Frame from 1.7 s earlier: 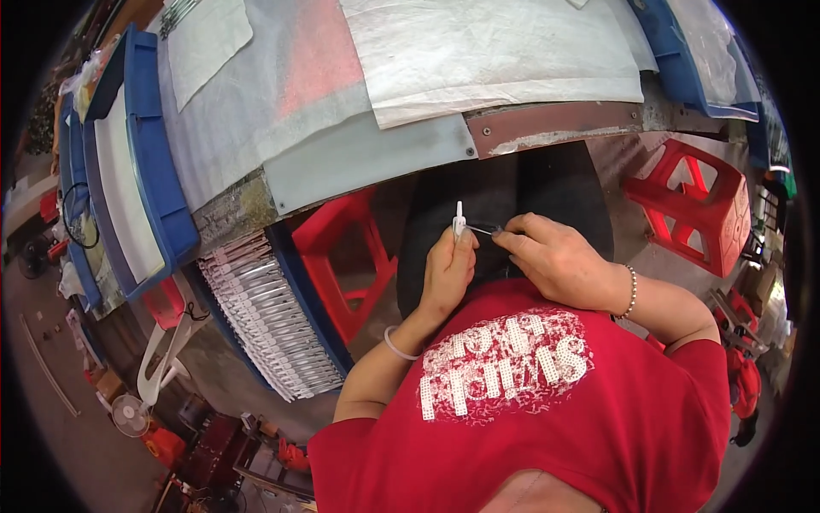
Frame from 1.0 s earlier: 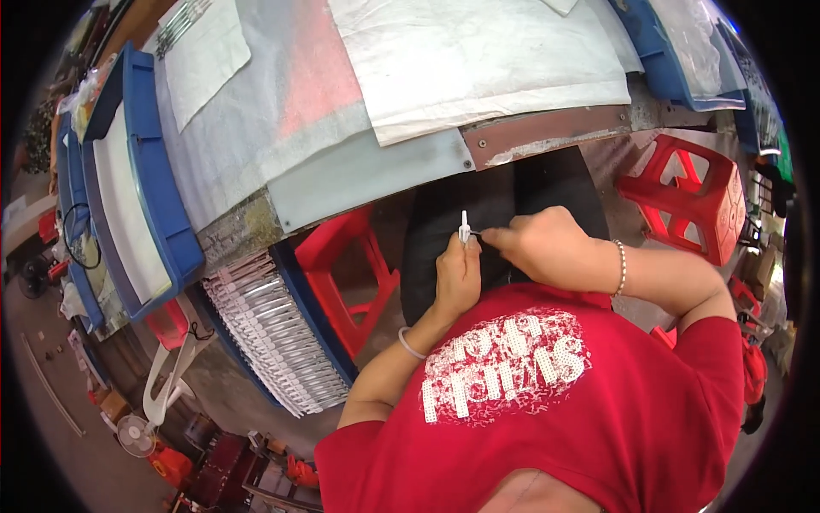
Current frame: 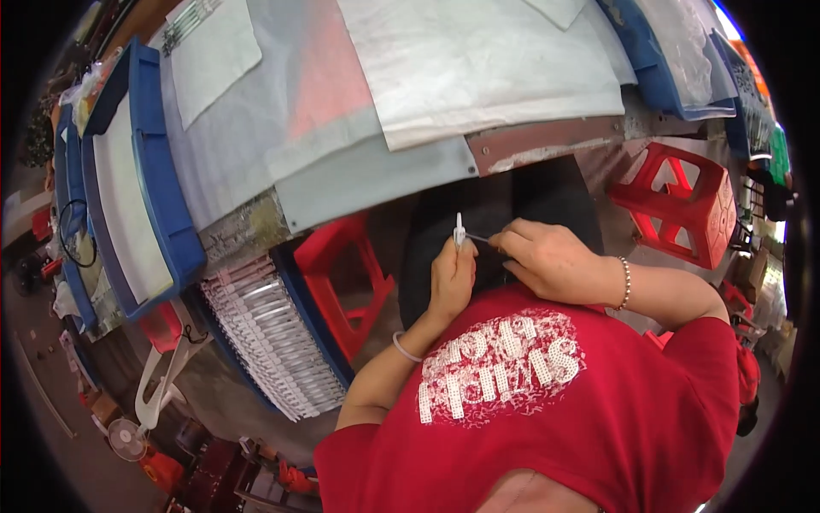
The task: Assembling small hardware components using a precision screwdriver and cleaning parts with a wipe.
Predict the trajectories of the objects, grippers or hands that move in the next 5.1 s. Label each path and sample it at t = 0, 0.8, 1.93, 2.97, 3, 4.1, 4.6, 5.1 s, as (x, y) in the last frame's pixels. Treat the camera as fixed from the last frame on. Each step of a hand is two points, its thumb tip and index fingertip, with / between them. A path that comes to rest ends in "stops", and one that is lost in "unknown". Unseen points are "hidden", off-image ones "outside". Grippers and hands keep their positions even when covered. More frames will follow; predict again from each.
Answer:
metal drawing compass with white head: (459, 239) (463, 239) (459, 239) (460, 238) (461, 241) (451, 256) (481, 257) (480, 264)
precision screwdriver: (489, 241) (483, 238) (500, 244) (477, 236) (475, 238) (511, 224) (513, 236) (513, 236)
left hand: (468, 244)/(473, 256) (470, 244)/(471, 251) (469, 242)/(470, 251) (468, 243)/(471, 247) (467, 243)/(470, 248) (459, 255)/(475, 248) (482, 268)/(484, 258) (478, 272)/(482, 265)
right hand: (511, 268)/(497, 242) (503, 254)/(493, 239) (509, 256)/(493, 235) (506, 260)/(484, 233) (506, 261)/(482, 235) (514, 266)/(506, 245) (474, 290)/(488, 301) (473, 295)/(485, 305)

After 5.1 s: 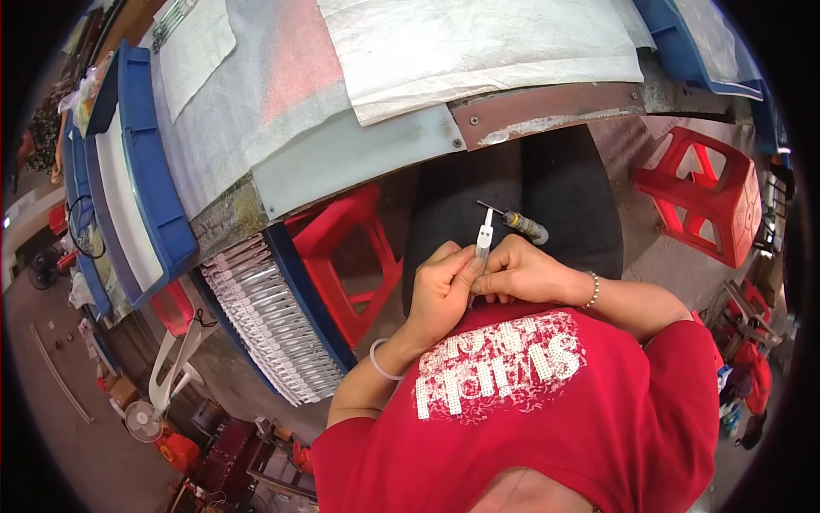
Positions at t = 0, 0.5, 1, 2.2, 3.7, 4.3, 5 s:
metal drawing compass with white head: (482, 251) (473, 252) (464, 257) (438, 258) (473, 234) (459, 230) (471, 237)
precision screwdriver: (518, 222) (518, 222) (518, 222) (508, 217) (489, 234) stops
left hand: (479, 261)/(484, 253) (467, 266)/(474, 256) (460, 269)/(467, 260) (428, 261)/(451, 253) (480, 237)/(480, 243) (469, 236)/(478, 249) (476, 239)/(478, 245)
right hand: (472, 286)/(487, 298) (463, 288)/(478, 300) (459, 291)/(476, 303) (503, 245)/(500, 245) (522, 259)/(497, 232) (523, 263)/(502, 238) (514, 248)/(499, 232)

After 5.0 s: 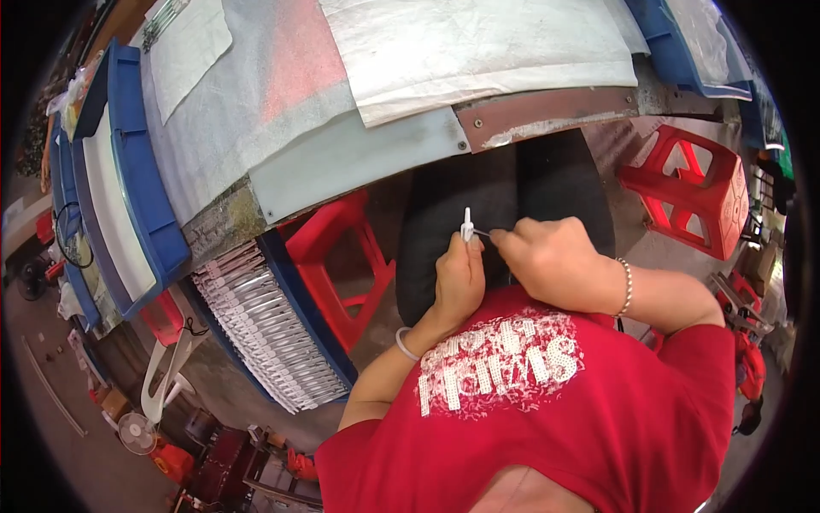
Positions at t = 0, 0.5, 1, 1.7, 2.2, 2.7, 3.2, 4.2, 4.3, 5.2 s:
metal drawing compass with white head: (466, 236) (461, 231) (460, 224) (414, 249) (434, 246) (474, 267) (447, 276) (450, 283) (449, 284) (440, 292)
precision screwdriver: (488, 233) (505, 227) (494, 223) (525, 213) stops
small white wipe: outside outside outside outside (534, 89) (465, 192) (452, 227) (470, 224) (444, 280) (433, 275)
left hand: (471, 238)/(473, 243) (470, 233)/(473, 239) (467, 229)/(469, 233) (412, 257)/(436, 245) (430, 257)/(456, 246) (472, 281)/(477, 268) (443, 293)/(436, 275) (443, 293)/(439, 277) (446, 299)/(451, 286) (440, 305)/(451, 305)
right hand: (511, 246)/(497, 230) (505, 243)/(488, 221) (503, 236)/(487, 220) outside (584, 46)/(545, 39) (498, 244)/(483, 237) (484, 263)/(468, 258) (494, 247)/(483, 237) (496, 278)/(481, 269) (483, 286)/(466, 280)

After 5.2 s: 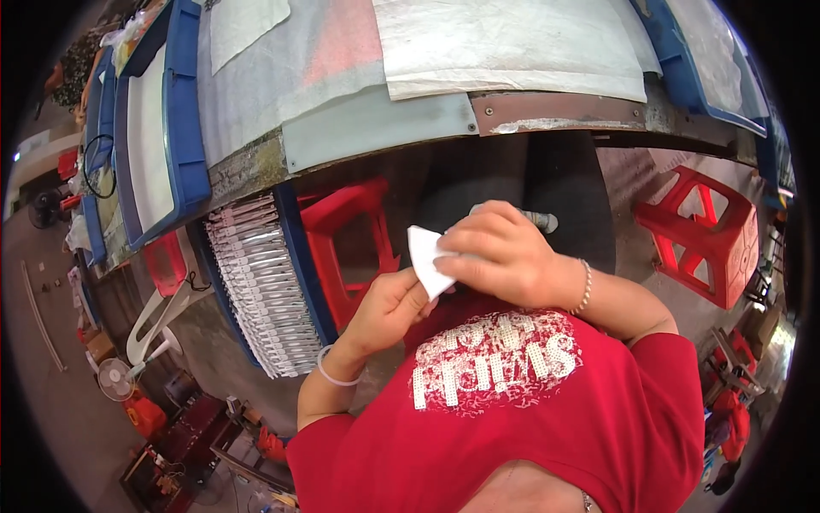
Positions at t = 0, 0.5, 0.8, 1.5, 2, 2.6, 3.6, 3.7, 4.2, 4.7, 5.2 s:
metal drawing compass with white head: (433, 269) (427, 272) (395, 268) (265, 304) hidden hidden hidden hidden hidden hidden hidden
precision screwdriver: (533, 219) (533, 219) (533, 219) (533, 219) hidden hidden (502, 204) (506, 207) (511, 209) (501, 205) (510, 210)
small white wipe: (432, 259) (558, 116) (591, 59) hidden hidden hidden (617, 14) stops
metal drawing compass with white head: hidden hidden hidden hidden hidden hidden outside outside outside (210, 97) (454, 252)
left hand: (432, 283)/(443, 287) (420, 282)/(442, 299) (392, 284)/(400, 241) (281, 324)/(240, 323) (332, 309)/(310, 303) (332, 309)/(311, 303) outside outside outside (247, 127)/(250, 94) (457, 267)/(469, 253)
right hand: (475, 267)/(458, 254) (555, 132)/(544, 121) (519, 77)/(478, 45) (271, 297)/(261, 299) (234, 293)/(235, 292) (244, 297)/(239, 293) (494, 213)/(505, 205) (496, 214)/(507, 207) (497, 213)/(505, 205) (493, 215)/(504, 206) (495, 227)/(492, 216)

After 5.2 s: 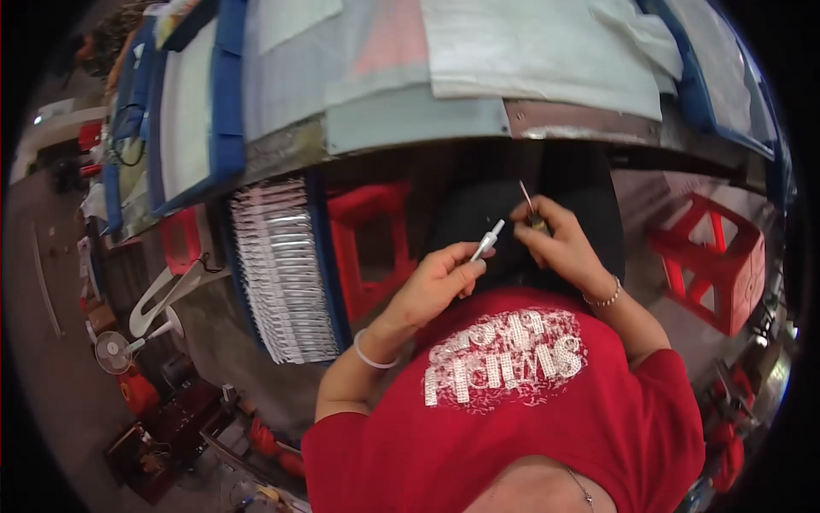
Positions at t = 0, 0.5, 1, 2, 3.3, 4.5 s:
precision screwdriver: (534, 217) (540, 208) (545, 230) (526, 226) (526, 211) (514, 209)
metal drawing compass with white head: (480, 250) (495, 262) (496, 231) (499, 236) (499, 223) (494, 226)
left hand: (481, 265)/(493, 253) (496, 267)/(511, 269) (502, 233)/(516, 239) (505, 238)/(502, 243) (503, 228)/(501, 232) (502, 227)/(500, 234)
right hand: (519, 231)/(517, 221) (523, 208)/(512, 211) (556, 265)/(549, 236) (545, 254)/(536, 235) (528, 238)/(515, 212) (532, 250)/(521, 224)

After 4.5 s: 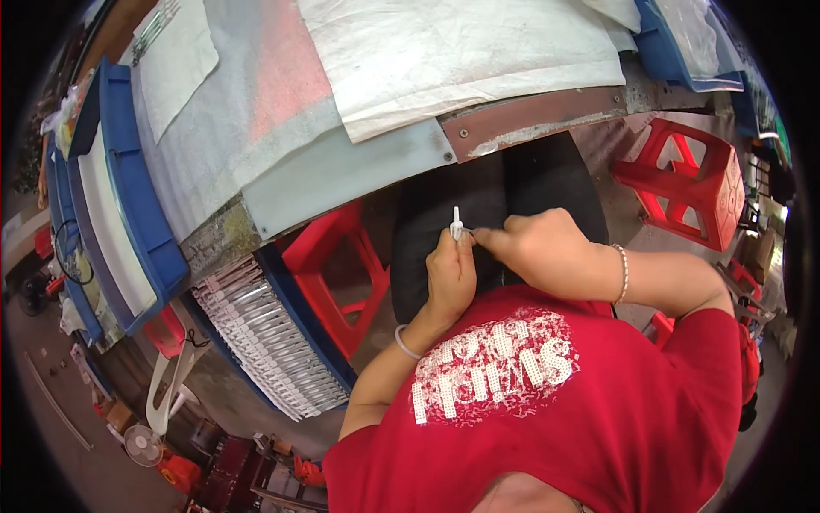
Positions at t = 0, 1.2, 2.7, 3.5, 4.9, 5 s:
precision screwdriver: (474, 231) (486, 236) (494, 237) (494, 235) (463, 226) (465, 223)

